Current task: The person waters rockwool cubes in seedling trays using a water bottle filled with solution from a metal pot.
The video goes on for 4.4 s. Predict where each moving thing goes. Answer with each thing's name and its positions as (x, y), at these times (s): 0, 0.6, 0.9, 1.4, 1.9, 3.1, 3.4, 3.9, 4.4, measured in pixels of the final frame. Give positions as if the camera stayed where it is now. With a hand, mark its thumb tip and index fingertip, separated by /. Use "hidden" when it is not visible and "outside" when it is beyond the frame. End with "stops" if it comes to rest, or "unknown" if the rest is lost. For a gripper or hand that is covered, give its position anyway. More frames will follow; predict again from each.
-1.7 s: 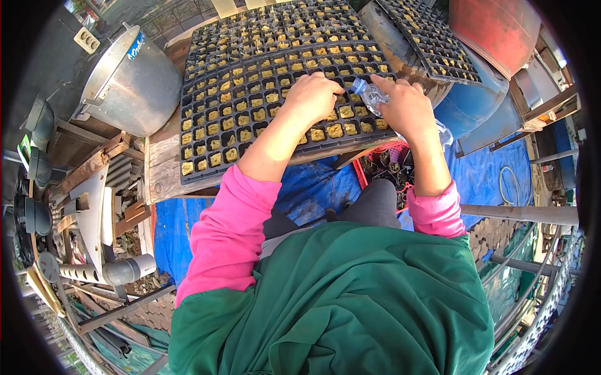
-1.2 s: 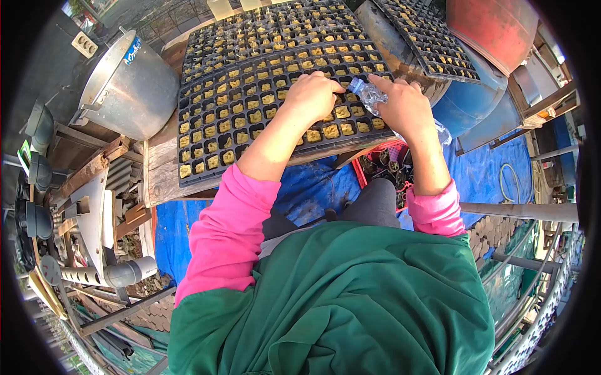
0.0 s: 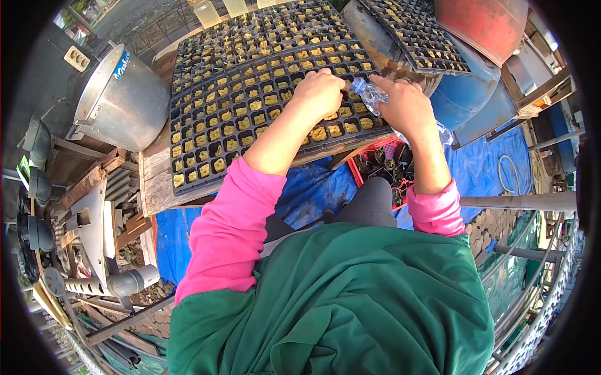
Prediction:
clear plastic water bottle: (400, 112) (411, 114) (413, 114) (421, 114) (424, 115) (430, 128) (432, 131) (431, 130) (426, 129)
right hand: (385, 104)/(376, 79) (395, 106)/(391, 78) (397, 106)/(392, 78) (403, 105)/(401, 76) (408, 106)/(406, 78) (415, 119)/(415, 90) (417, 122)/(418, 93) (415, 120)/(415, 91) (409, 120)/(407, 89)

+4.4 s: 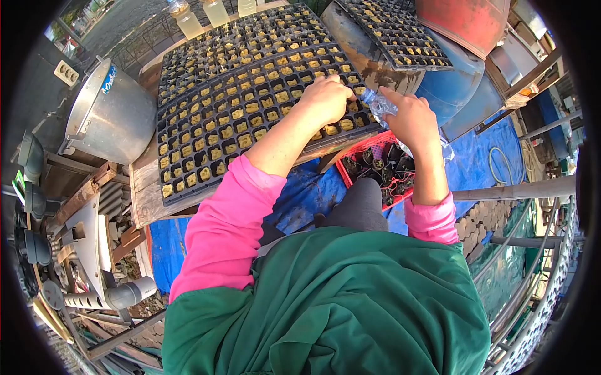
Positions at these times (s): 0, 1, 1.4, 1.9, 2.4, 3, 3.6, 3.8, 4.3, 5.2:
clear plastic water bottle: (407, 126) (394, 123) (389, 124) (382, 123) (372, 121) (360, 121) (341, 120) (336, 120) (322, 122) (301, 121)
left hand: (338, 104)/(353, 101) (327, 106)/(337, 106) (321, 108)/(330, 106) (314, 109)/(322, 108) (297, 109)/(310, 109) (285, 113)/(298, 113) (268, 118)/(279, 116) (263, 120)/(274, 117) (249, 125)/(261, 123) (231, 133)/(244, 130)
right hand: (389, 118)/(385, 88) (377, 119)/(369, 88) (369, 117)/(360, 90) (364, 118)/(351, 91) (351, 119)/(337, 90) (339, 120)/(323, 92) (321, 119)/(301, 95) (315, 118)/(296, 95) (301, 123)/(281, 99) (277, 126)/(257, 104)

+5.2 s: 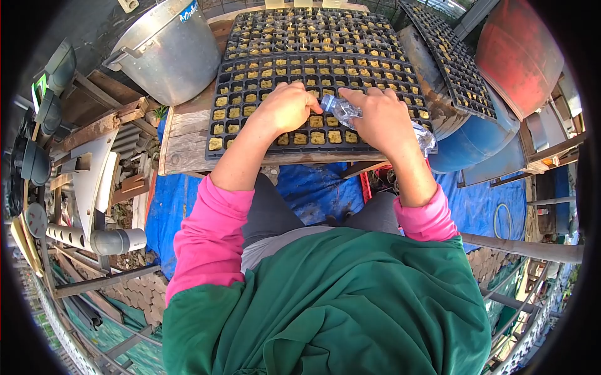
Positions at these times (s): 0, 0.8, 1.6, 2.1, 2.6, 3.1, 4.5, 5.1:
clear plastic water bottle: (380, 123) (364, 119) (349, 114) (339, 115) (330, 114) (319, 113) (285, 111) (282, 113)
left hand: (306, 110)/(318, 111) (290, 109)/(302, 111) (275, 110)/(286, 113) (265, 113)/(271, 114) unknown
right hand: (357, 119)/(346, 92) (342, 112)/(326, 90) (326, 105)/(308, 89) (316, 104)/(299, 93) (305, 107)/(288, 93) (294, 107)/(276, 95) (261, 110)/(240, 96) (255, 117)/(236, 95)

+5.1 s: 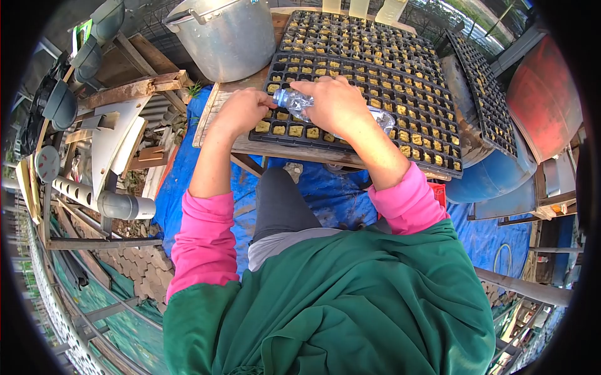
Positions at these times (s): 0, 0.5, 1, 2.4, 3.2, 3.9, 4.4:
clear plastic water bottle: (336, 111) (336, 118) (335, 119) (357, 128) (373, 134) (383, 138) (395, 143)
left hand: (265, 109)/(270, 105) (262, 116)/(267, 112) (260, 113)/(271, 105) (287, 119)/(296, 109) (306, 120)/(317, 110) (316, 120)/(328, 112) (325, 122)/(337, 113)
right hand: (309, 109)/(295, 84) (312, 118)/(295, 96) (310, 118)/(293, 96) (331, 117)/(316, 104) (350, 121)/(336, 108) (360, 133)/(348, 109) (375, 129)/(361, 114)

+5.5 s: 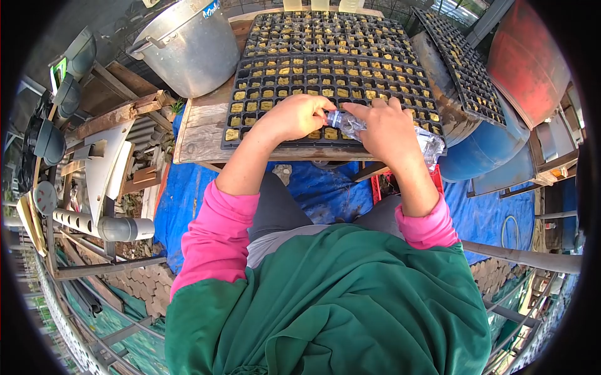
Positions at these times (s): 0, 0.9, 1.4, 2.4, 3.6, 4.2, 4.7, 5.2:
clear plastic water bottle: (387, 134) (405, 137) (413, 139) (424, 142) (439, 149) (445, 152) (450, 154) (454, 155)
left hand: (319, 120)/(332, 110) (338, 121)/(351, 111) (343, 121)/(358, 112) (360, 123)/(372, 114) (375, 125)/(389, 115) (384, 128)/(398, 118) (389, 129)/(403, 119) (394, 130)/(408, 119)
right hand: (367, 126)/(352, 106) (384, 133)/(373, 108) (391, 136)/(381, 111) (406, 137)/(394, 113) (421, 143)/(412, 118) (431, 143)/(420, 121) (436, 143)/(425, 123) (441, 142)/(430, 123)

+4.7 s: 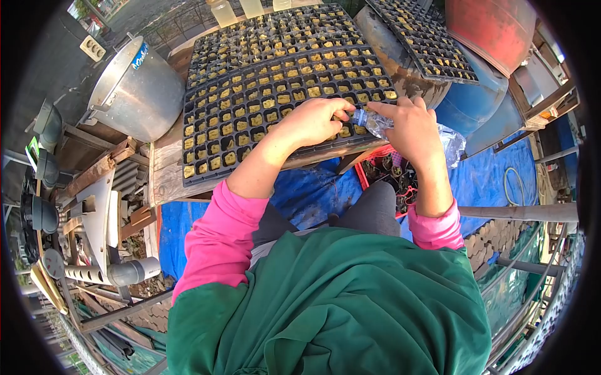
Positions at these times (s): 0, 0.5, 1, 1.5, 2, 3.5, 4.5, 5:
clear plastic water bottle: (411, 133) (416, 133) (417, 134) (426, 134) (432, 136) (443, 137) (448, 140) (448, 138)
left hand: (336, 124)/(350, 109) (342, 123)/(355, 107) (345, 126)/(359, 105) (358, 124)/(373, 104) (364, 123)/(379, 102) (377, 124)/(390, 103) (388, 128)/(403, 104) (387, 128)/(400, 105)
right hand: (392, 125)/(375, 106) (398, 122)/(380, 105) (399, 131)/(383, 105) (409, 125)/(394, 105) (415, 126)/(401, 106) (427, 126)/(413, 106) (435, 126)/(420, 110) (434, 123)/(418, 108)

